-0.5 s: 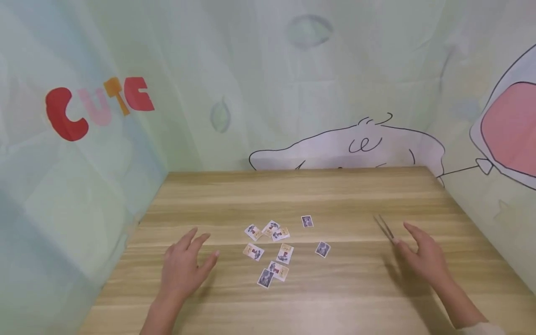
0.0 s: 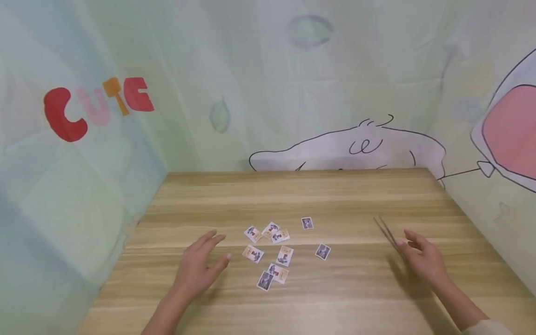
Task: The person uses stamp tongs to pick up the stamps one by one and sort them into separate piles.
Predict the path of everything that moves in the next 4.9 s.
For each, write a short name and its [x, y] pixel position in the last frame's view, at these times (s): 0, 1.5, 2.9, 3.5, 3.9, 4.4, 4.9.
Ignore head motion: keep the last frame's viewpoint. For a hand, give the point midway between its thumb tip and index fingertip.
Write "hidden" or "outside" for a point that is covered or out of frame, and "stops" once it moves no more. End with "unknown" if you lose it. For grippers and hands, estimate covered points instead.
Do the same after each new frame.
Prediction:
metal stamp tongs: [389, 233] [387, 231] [386, 231] [387, 228] [392, 222] [389, 221] [373, 226]
left hand: [218, 243] [255, 266] [273, 285] [272, 286] [272, 287] [276, 282] [275, 282]
right hand: [389, 234] [380, 238] [378, 238] [382, 233] [386, 227] [383, 228] [370, 231]

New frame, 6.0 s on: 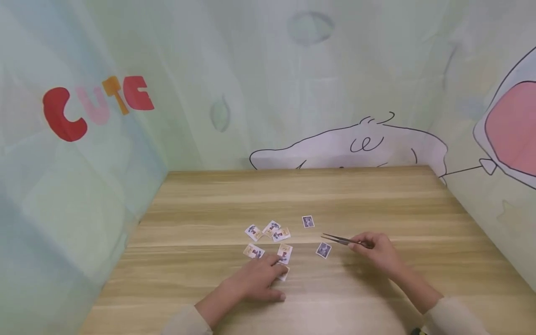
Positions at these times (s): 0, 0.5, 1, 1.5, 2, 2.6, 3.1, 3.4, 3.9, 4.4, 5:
metal stamp tongs: [341, 240] [326, 248] [316, 248] [313, 248] [312, 250] [312, 250] [314, 249] [314, 249] [315, 252] [312, 251] [309, 251]
right hand: [338, 243] [323, 251] [313, 251] [308, 249] [309, 251] [309, 251] [313, 251] [310, 251] [312, 254] [311, 254] [308, 256]

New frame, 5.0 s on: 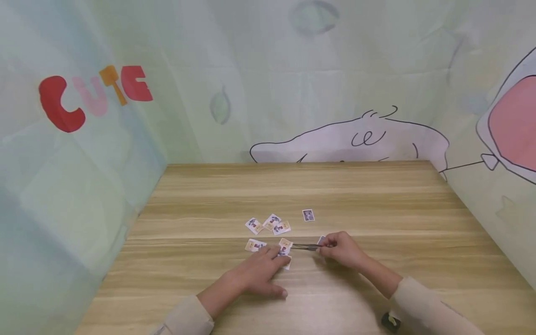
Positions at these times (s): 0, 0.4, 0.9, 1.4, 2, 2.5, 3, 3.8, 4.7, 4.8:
metal stamp tongs: [310, 246] [309, 251] [308, 248] [308, 246] [311, 241] [317, 231] [323, 220] [328, 204] [357, 197] [358, 197]
white and orange stamp: [285, 248] [283, 250] [284, 247] [285, 246] [288, 240] [297, 226] [301, 214] [309, 198] [342, 189] [344, 189]
left hand: [279, 272] [277, 270] [275, 271] [276, 272] [274, 266] [281, 250] [299, 257] [314, 269] [309, 274] [309, 274]
right hand: [308, 250] [309, 253] [306, 251] [305, 250] [308, 245] [316, 235] [319, 223] [326, 207] [351, 202] [353, 201]

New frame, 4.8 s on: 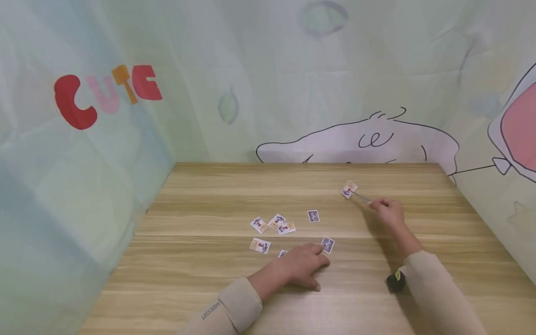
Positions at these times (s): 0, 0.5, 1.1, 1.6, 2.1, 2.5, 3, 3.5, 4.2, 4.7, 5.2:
metal stamp tongs: [364, 198] [372, 197] [374, 202] [362, 215] [352, 232] [348, 239] [348, 240] [347, 240] [351, 239] [347, 236] [343, 228]
dark blue stamp: [327, 245] [327, 245] [327, 245] [327, 245] [327, 245] [327, 245] [327, 245] [327, 245] [329, 242] [325, 237] [321, 228]
left hand: [313, 274] [313, 274] [314, 274] [314, 271] [315, 268] [314, 264] [313, 264] [314, 263] [314, 260] [303, 249] [294, 246]
right hand: [359, 203] [366, 204] [369, 208] [358, 218] [351, 234] [348, 240] [346, 241] [345, 242] [349, 242] [346, 238] [342, 231]

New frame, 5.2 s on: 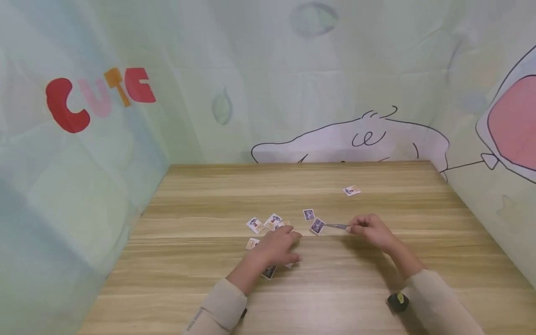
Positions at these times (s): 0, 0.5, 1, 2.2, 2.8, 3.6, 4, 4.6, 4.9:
metal stamp tongs: [338, 226] [330, 218] [325, 213] [303, 203] [290, 197] [282, 194] [282, 194] [283, 196] [286, 202]
dark blue stamp: [317, 226] [310, 216] [304, 211] [283, 199] [273, 195] [267, 196] stops
white and orange stamp: [283, 224] [283, 224] [283, 224] [286, 233] stops
left hand: [290, 245] [282, 244] [277, 243] [277, 245] [278, 245] [280, 252] stops
right hand: [338, 229] [328, 220] [322, 216] [300, 206] [287, 199] [278, 197] [278, 197] [280, 199] [283, 204]

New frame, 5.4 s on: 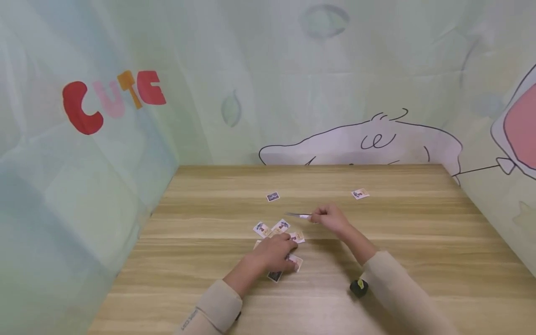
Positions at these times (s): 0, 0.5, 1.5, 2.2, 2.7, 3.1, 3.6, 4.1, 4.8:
metal stamp tongs: [301, 216] [311, 223] [321, 237] [317, 238] [317, 238] [316, 239] [320, 238] [330, 234] [358, 220]
white and orange stamp: [296, 237] [296, 237] [296, 237] [296, 237] [296, 238] [296, 237] [296, 235] [309, 228] [337, 210]
left hand: [287, 255] [286, 254] [286, 254] [286, 255] [287, 256] [287, 255] [286, 255] [292, 253] [301, 243]
right hand: [300, 218] [310, 226] [319, 237] [316, 239] [315, 240] [315, 240] [320, 239] [331, 236] [356, 226]

